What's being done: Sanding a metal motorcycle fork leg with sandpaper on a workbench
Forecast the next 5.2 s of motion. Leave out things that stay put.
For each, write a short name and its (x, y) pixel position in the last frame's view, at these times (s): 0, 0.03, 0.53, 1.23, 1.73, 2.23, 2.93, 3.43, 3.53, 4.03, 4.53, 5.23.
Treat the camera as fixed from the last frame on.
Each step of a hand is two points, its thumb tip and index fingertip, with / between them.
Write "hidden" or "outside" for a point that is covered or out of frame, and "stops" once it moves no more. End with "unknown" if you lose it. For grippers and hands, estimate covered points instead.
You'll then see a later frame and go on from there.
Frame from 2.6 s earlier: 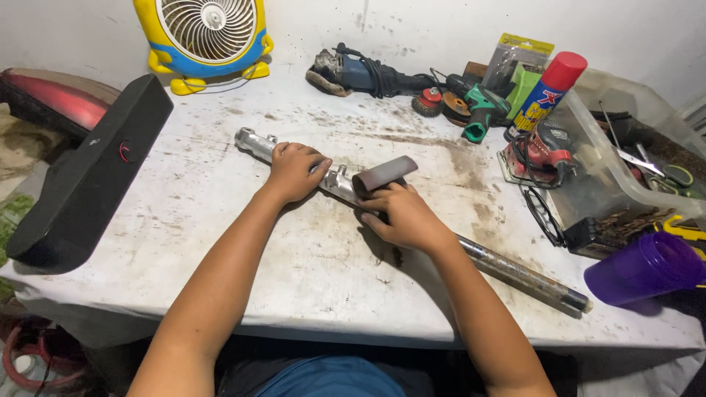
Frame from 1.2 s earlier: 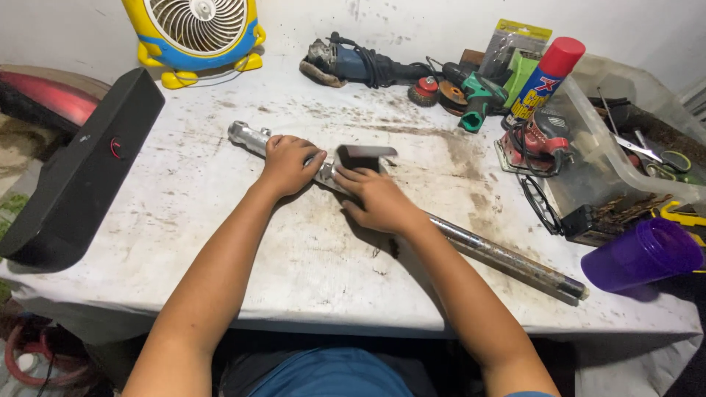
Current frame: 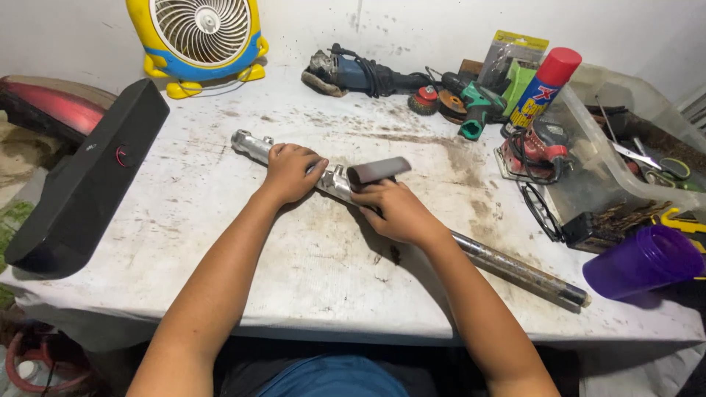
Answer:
curled sandpaper sheet: (376, 174) (376, 171) (386, 179) (378, 171) (381, 181) (385, 171) (387, 173) (397, 178) (393, 173) (377, 173) (372, 169) (385, 175)
right hand: (360, 210)/(345, 196) (358, 209)/(343, 194) (376, 207)/(371, 206) (371, 186)/(361, 178) (370, 212)/(368, 188) (368, 223)/(367, 184) (347, 208)/(363, 186) (378, 186)/(377, 189) (386, 179)/(378, 179) (360, 215)/(349, 197) (360, 211)/(344, 194) (381, 207)/(366, 198)

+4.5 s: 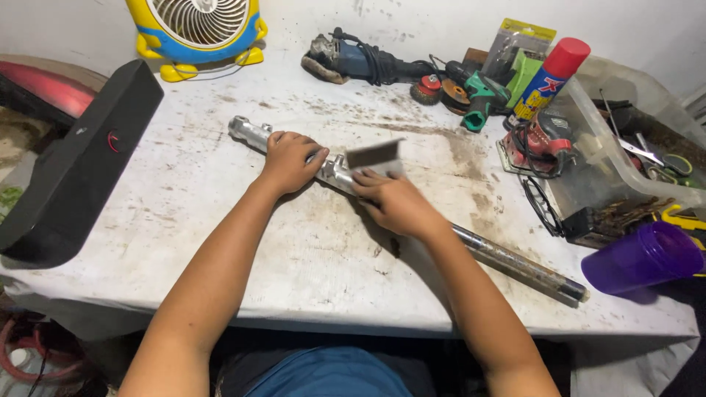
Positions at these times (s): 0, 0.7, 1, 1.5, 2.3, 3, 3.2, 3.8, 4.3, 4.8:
curled sandpaper sheet: (375, 161) (388, 168) (367, 157) (369, 160) (363, 162) (373, 168) (359, 166) (378, 174) stops
left hand: (327, 151)/(323, 152) (326, 153)/(322, 154) (326, 152)/(322, 153) (323, 158)/(319, 157) (323, 162)/(310, 166) (326, 157)/(317, 161) stops
right hand: (362, 204)/(346, 186) (383, 200)/(368, 191) (357, 192)/(343, 170) (363, 193)/(347, 179) (352, 195)/(337, 178) (357, 203)/(342, 187) (345, 201)/(330, 185) (373, 211)/(357, 193) (372, 217)/(358, 200) (368, 216)/(360, 206)

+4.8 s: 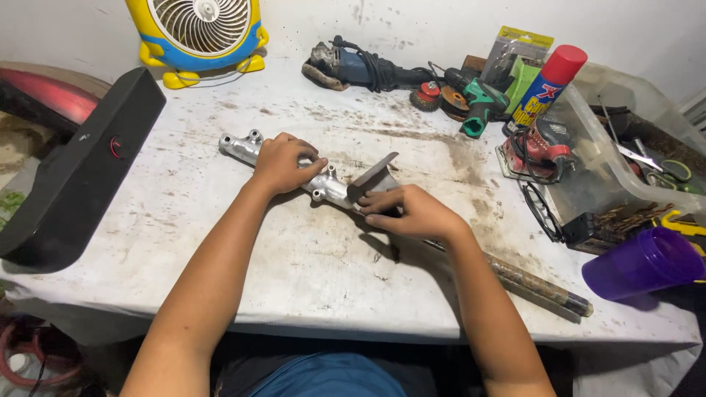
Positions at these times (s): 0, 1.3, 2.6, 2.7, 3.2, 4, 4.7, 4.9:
curled sandpaper sheet: (373, 183) (375, 176) (370, 183) (367, 181) (365, 179) (377, 176) (363, 169) (385, 180)
right hand: (368, 222)/(360, 212) (366, 217)/(355, 189) (368, 227)/(357, 215) (364, 224)/(352, 213) (357, 217)/(350, 210) (365, 221)/(354, 202) (352, 220)/(338, 191) (375, 222)/(366, 209)

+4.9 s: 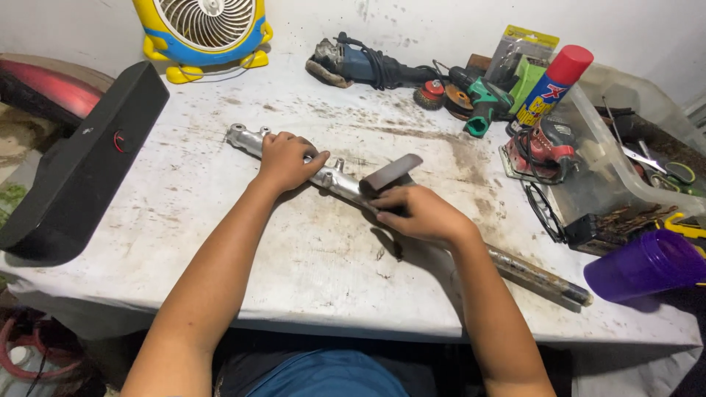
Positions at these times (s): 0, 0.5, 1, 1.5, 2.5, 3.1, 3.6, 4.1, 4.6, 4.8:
curled sandpaper sheet: (388, 178) (389, 174) (378, 169) (372, 167) (372, 174) (380, 181) (377, 179) (375, 177) stops
left hand: (328, 155)/(318, 161) (327, 155)/(317, 161) (329, 161)/(315, 159) (330, 163)/(311, 159) (320, 154)/(307, 154) (313, 148)/(306, 152) stops
right hand: (378, 219)/(369, 205) (381, 212)/(373, 201) (367, 213)/(353, 186) (362, 219)/(353, 187) (364, 229)/(348, 196) (379, 224)/(364, 203) (372, 225)/(359, 203) (371, 223)/(356, 197) (359, 223)/(344, 192) (367, 226)/(351, 199)

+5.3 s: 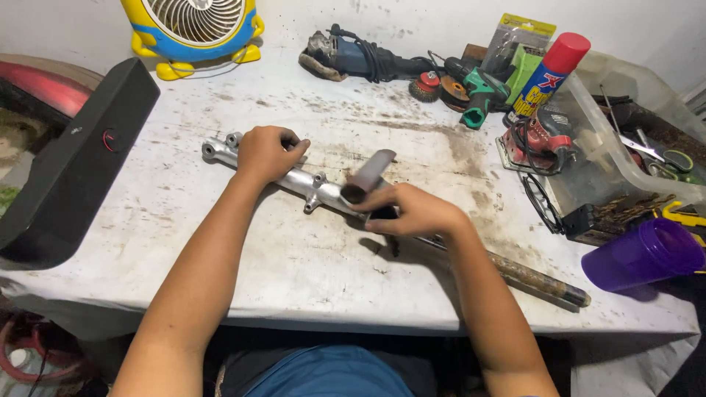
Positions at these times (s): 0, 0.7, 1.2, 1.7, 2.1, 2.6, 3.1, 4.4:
curled sandpaper sheet: (367, 178) (355, 171) (354, 170) (352, 169) (361, 172) (352, 169) (353, 170) (365, 174)
right hand: (365, 228)/(353, 212) (343, 231)/(326, 196) (343, 228)/(328, 190) (339, 227)/(326, 188) (350, 228)/(337, 197) (340, 228)/(329, 187) (341, 231)/(329, 187) (354, 221)/(343, 196)

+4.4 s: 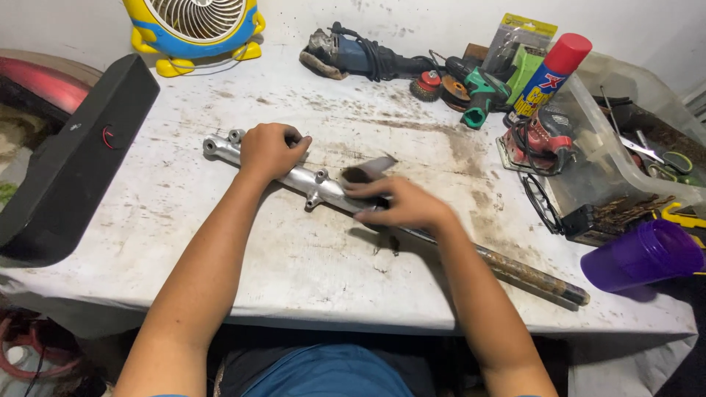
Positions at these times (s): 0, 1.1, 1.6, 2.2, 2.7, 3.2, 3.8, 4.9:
curled sandpaper sheet: (366, 172) (356, 171) (362, 172) (379, 181) (381, 178) (378, 176) (357, 169) (375, 176)
right hand: (356, 219)/(344, 194) (345, 223)/(332, 191) (350, 224)/(338, 196) (375, 220)/(364, 206) (374, 221)/(364, 201) (369, 218)/(360, 199) (337, 230)/(323, 191) (365, 224)/(357, 204)

